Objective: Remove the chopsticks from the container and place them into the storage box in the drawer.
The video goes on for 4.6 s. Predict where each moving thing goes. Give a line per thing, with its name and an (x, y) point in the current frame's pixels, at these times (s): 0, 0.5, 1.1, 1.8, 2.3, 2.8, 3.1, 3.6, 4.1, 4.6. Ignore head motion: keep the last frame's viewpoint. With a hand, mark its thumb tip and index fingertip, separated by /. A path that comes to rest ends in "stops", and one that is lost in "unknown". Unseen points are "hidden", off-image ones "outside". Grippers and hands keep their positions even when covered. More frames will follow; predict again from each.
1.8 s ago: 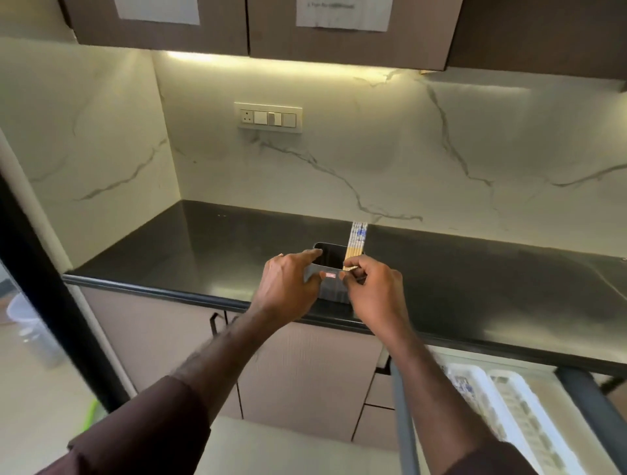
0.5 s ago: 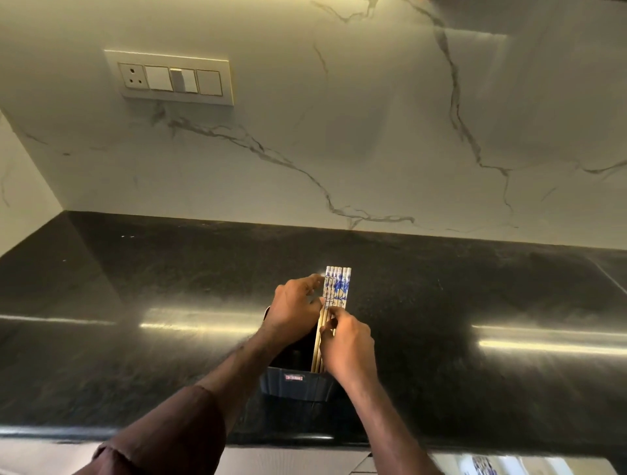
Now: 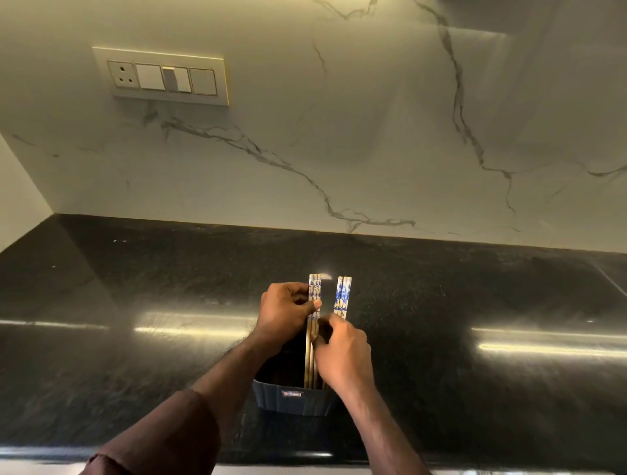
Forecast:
bunch of wooden chopsticks with blue-white tops: (312, 329) (282, 285) (190, 359) outside outside outside outside outside outside outside
left hand: (319, 303)/(319, 292) (287, 246)/(286, 227) (179, 280)/(182, 244) unknown
right hand: (318, 330)/(317, 321) (280, 308)/(277, 309) (199, 439)/(192, 434) outside outside outside outside outside outside outside

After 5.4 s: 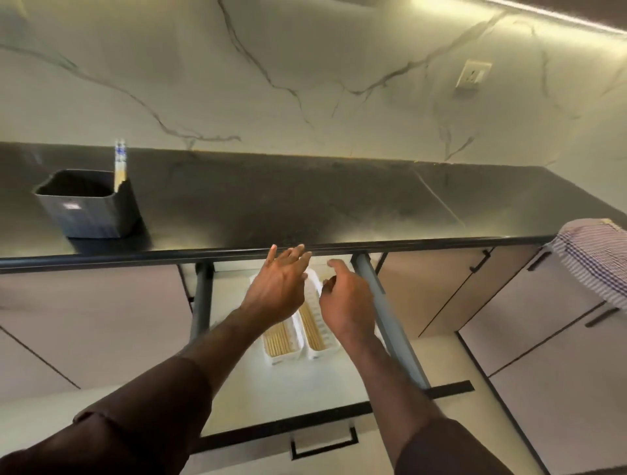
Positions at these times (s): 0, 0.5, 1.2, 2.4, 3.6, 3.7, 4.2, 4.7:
bunch of wooden chopsticks with blue-white tops: (120, 177) (120, 177) (120, 177) (115, 177) (18, 105) (5, 103) outside (152, 231)
left hand: (307, 270)/(310, 244) (112, 207)/(111, 160) outside (111, 156)/(112, 137) outside outside outside (111, 167)/(121, 156)
right hand: (321, 280)/(329, 258) (162, 205)/(159, 186) outside (105, 170)/(111, 169) (33, 147)/(17, 143) (23, 149)/(9, 145) outside (163, 298)/(151, 301)

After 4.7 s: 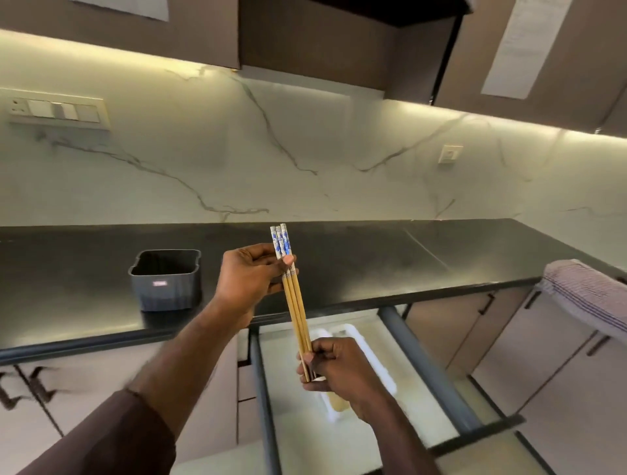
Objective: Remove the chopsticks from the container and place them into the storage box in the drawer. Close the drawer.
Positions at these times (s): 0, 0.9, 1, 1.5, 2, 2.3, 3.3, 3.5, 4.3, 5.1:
bunch of wooden chopsticks with blue-white tops: (294, 302) (401, 345) (395, 346) (375, 358) (367, 368) (365, 369) (366, 372) (366, 368) (379, 372) (379, 372)
left hand: (291, 258)/(289, 249) (390, 317)/(388, 315) (386, 323)/(383, 322) (368, 349)/(365, 346) (365, 355)/(360, 346) (362, 359)/(357, 342) (362, 359)/(361, 344) (365, 351)/(363, 337) (416, 376)/(396, 341) outside/(358, 459)
right hand: (307, 355)/(297, 359) (425, 377)/(419, 380) (416, 373)/(411, 378) (385, 372)/(389, 369) (373, 369)/(379, 369) (371, 397)/(381, 380) (373, 404)/(384, 388) (373, 371)/(379, 364) (435, 387)/(436, 352) outside/(444, 464)

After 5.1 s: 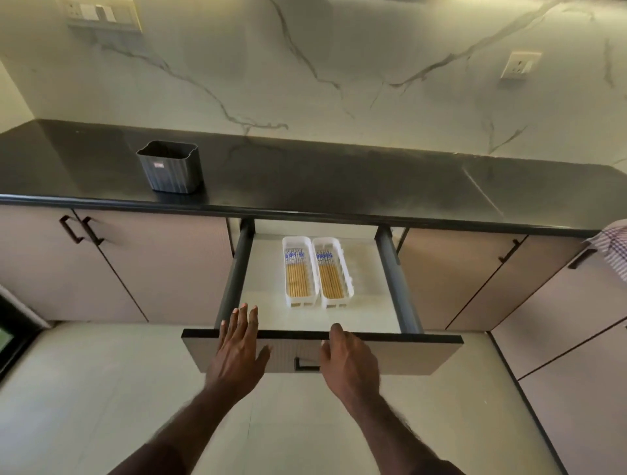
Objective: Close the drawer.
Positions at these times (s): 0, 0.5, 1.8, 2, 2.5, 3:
kitchen drawer with black handle: (320, 299) (321, 300) (319, 273) (320, 270) (319, 267) (317, 265)
left hand: (272, 341)/(249, 302) (259, 357)/(239, 326) (273, 278)/(254, 254) (271, 262)/(255, 238) (273, 244)/(257, 221) (280, 240)/(262, 219)
right hand: (321, 339)/(330, 332) (317, 380)/(321, 366) (321, 300)/(319, 297) (321, 279)/(318, 276) (320, 252)/(319, 249) (319, 253)/(319, 247)

